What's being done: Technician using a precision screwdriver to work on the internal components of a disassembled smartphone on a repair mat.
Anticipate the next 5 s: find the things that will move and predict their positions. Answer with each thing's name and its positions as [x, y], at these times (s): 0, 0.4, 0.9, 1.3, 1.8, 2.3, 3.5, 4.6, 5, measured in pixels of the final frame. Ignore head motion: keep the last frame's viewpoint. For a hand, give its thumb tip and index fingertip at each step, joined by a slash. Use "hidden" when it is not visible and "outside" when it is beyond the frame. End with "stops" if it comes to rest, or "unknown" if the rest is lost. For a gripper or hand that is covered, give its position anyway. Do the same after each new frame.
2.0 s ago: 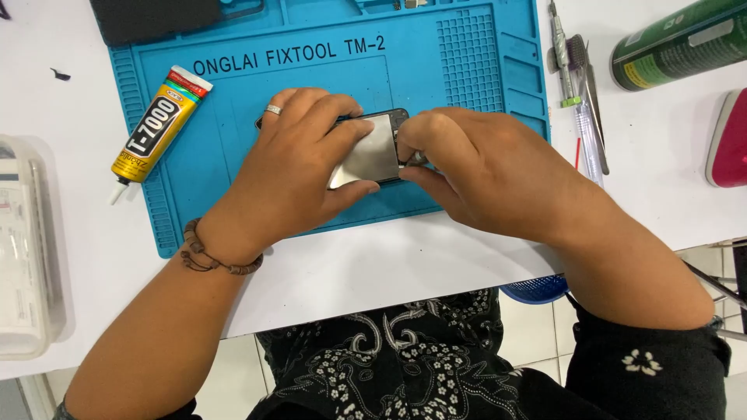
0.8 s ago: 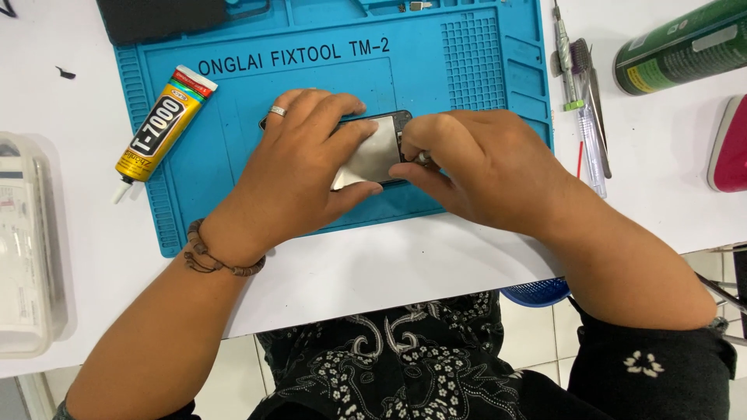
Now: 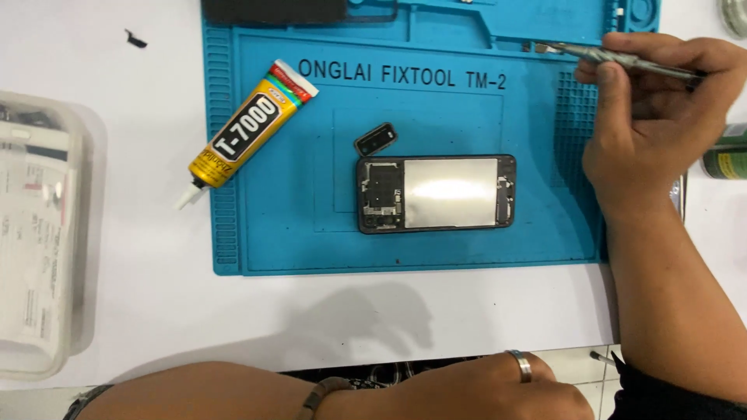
silver precision screwdriver with black cap: [619, 60] [658, 87] [553, 64] [500, 56] [456, 112] [440, 132] [479, 129] [469, 148] [450, 169]
left hand: outside outside/[614, 411] [503, 309]/[472, 295] [435, 228]/[413, 220] [374, 150]/[362, 116] [380, 130]/[376, 130] [362, 136]/[369, 135] [367, 146]/[373, 158] [361, 142]/[370, 154]
right hand: [612, 57]/[662, 57] [651, 92]/[678, 82] [547, 66]/[582, 54] [494, 60]/[517, 48] [458, 117]/[485, 101] [434, 141]/[450, 126] [478, 138]/[524, 118] [471, 159]/[515, 142] [449, 181]/[488, 193]

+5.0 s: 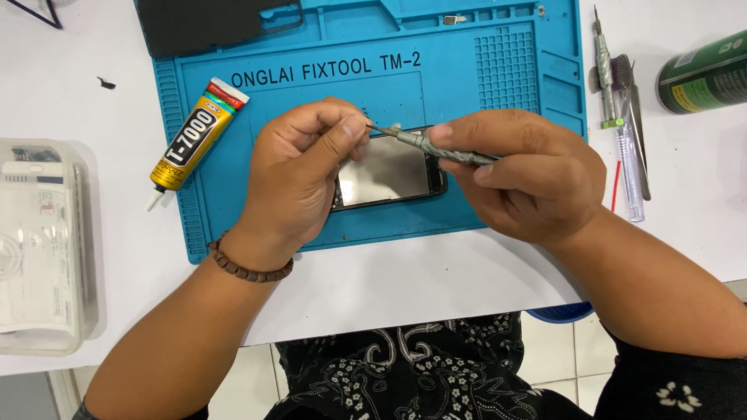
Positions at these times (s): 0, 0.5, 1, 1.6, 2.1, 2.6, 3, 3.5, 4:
silver precision screwdriver with black cap: [449, 152] [484, 122] [485, 125] [479, 131] [454, 149] [458, 147] [460, 145] [451, 147] [454, 147]
left hand: [355, 122]/[365, 135] [394, 159]/[395, 145] [407, 206]/[399, 131] [402, 210]/[400, 144] [404, 210]/[401, 150] [403, 208]/[400, 148] [402, 207]/[398, 149] stops
right hand: [449, 165]/[490, 178] [478, 119]/[523, 92] [465, 111]/[487, 86] [456, 121]/[475, 100] [438, 148]/[452, 133] [423, 160]/[463, 135] [422, 146]/[469, 137] [416, 159]/[462, 133] [450, 147]/[461, 137]

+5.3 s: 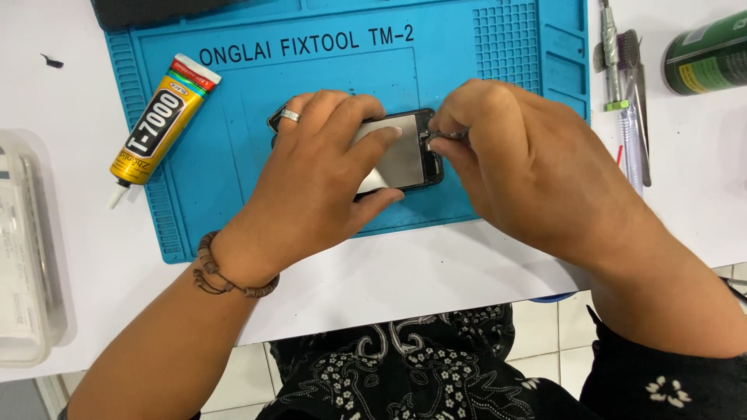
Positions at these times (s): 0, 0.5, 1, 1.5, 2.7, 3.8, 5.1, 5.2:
silver precision screwdriver with black cap: [451, 135] [435, 133] hidden hidden [453, 135] [450, 128] stops
left hand: [397, 198]/[393, 134] [396, 197]/[392, 134] [395, 198]/[388, 137] [396, 195]/[390, 136] [395, 198]/[390, 137] [343, 96]/[337, 104] [337, 100]/[331, 109] [340, 97]/[331, 108]
right hand: [444, 142]/[460, 122] [437, 131]/[462, 132] [424, 135]/[458, 130] [413, 142]/[460, 132] [441, 132]/[461, 130] [411, 136]/[462, 123] [415, 133]/[451, 121] [436, 133]/[449, 120]

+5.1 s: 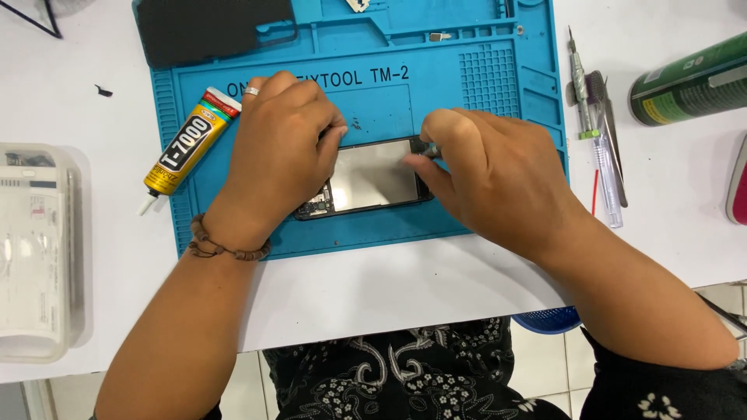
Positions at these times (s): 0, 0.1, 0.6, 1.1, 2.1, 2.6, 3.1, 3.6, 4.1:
disassembled smartphone: [364, 177] [364, 177] [364, 177] [371, 172] [334, 128] [380, 168] [373, 190] stops
silver precision screwdriver with black cap: [431, 150] [434, 148] [441, 147] [530, 75] [577, 46] [569, 60] [550, 73] [529, 84] [527, 88]
left hand: [343, 125]/[338, 133] [345, 123]/[337, 132] [332, 103]/[333, 107] [387, 205]/[382, 140] [314, 130]/[219, 25] [352, 165]/[330, 123] [350, 195]/[326, 165] [350, 234]/[327, 179] [371, 221]/[336, 160]
right hand: [409, 152]/[438, 140] [428, 152]/[437, 139] [431, 153]/[442, 138] [521, 53]/[561, 35] [597, 20]/outside [569, 37]/outside [541, 55]/[607, 16] [517, 62]/[565, 45] [513, 70]/[561, 46]

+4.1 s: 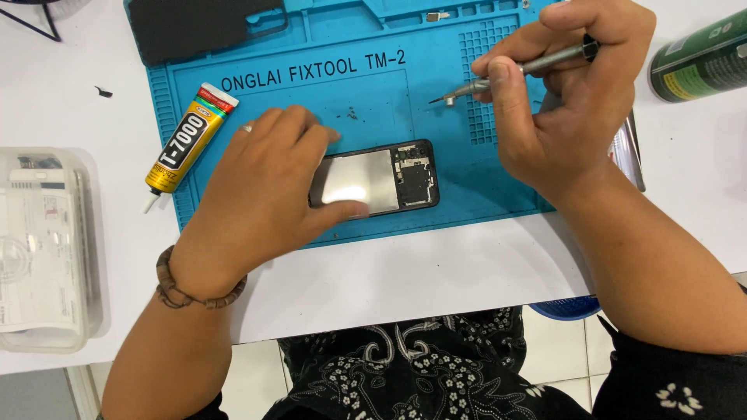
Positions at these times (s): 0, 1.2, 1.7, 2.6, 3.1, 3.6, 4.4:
silver precision screwdriver with black cap: [517, 72] [506, 90] [499, 97] [472, 121] [456, 141] [499, 91] [503, 7]
left hand: [366, 213]/[328, 152] [337, 120]/[327, 122] [334, 130]/[333, 140] [360, 149]/[352, 121] [367, 149]/[355, 127] [359, 141]/[360, 127] [344, 121]/[344, 107]
right hand: [502, 53]/[551, 26] [487, 73]/[534, 45] [482, 82]/[530, 51] [443, 133]/[520, 87] [429, 161]/[487, 133] [488, 89]/[542, 60] outside

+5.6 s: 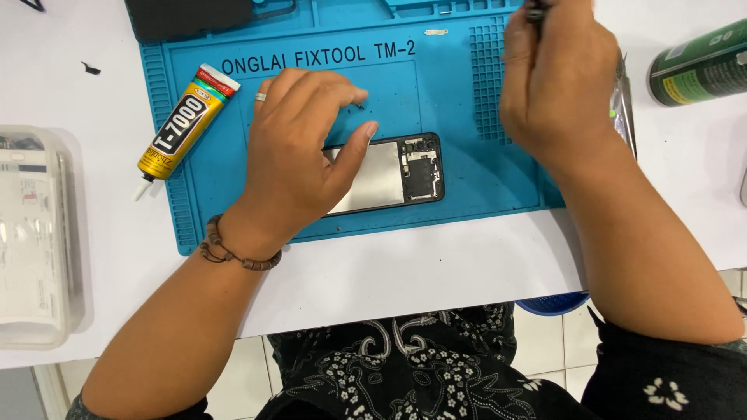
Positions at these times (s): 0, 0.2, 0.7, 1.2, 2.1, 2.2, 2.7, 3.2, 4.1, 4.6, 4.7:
disassembled smartphone: [373, 175] [373, 175] [373, 175] [373, 175] [375, 174] [374, 176] [370, 178] [369, 179] [372, 180] [375, 148] [380, 144]
silver precision screwdriver with black cap: [535, 12] [459, 56] [467, 37] [456, 37] [440, 47] [440, 45] [440, 55] [435, 73] [427, 83] [512, 49] [522, 54]
small silver phone part: [437, 31] [437, 31] [423, 36] [428, 36] [421, 44] [421, 47] [416, 58] [414, 63] [413, 80] hidden hidden
left hand: [371, 121]/[364, 103] [373, 128]/[364, 109] [382, 146]/[371, 131] [392, 158]/[379, 133] [401, 210]/[400, 133] [401, 210]/[400, 135] [402, 210]/[405, 144] [402, 211]/[406, 143] [401, 207]/[414, 136] [370, 155]/[371, 122] [370, 148]/[366, 120]
right hand: [522, 18]/[527, 17] [447, 50]/[449, 41] [447, 36]/[450, 35] [439, 41]/[445, 38] [447, 54]/[438, 39] [448, 52]/[438, 38] [445, 64]/[435, 55] [445, 79]/[432, 59] [433, 87]/[426, 72] [485, 27]/[485, 41] [486, 35]/[484, 52]

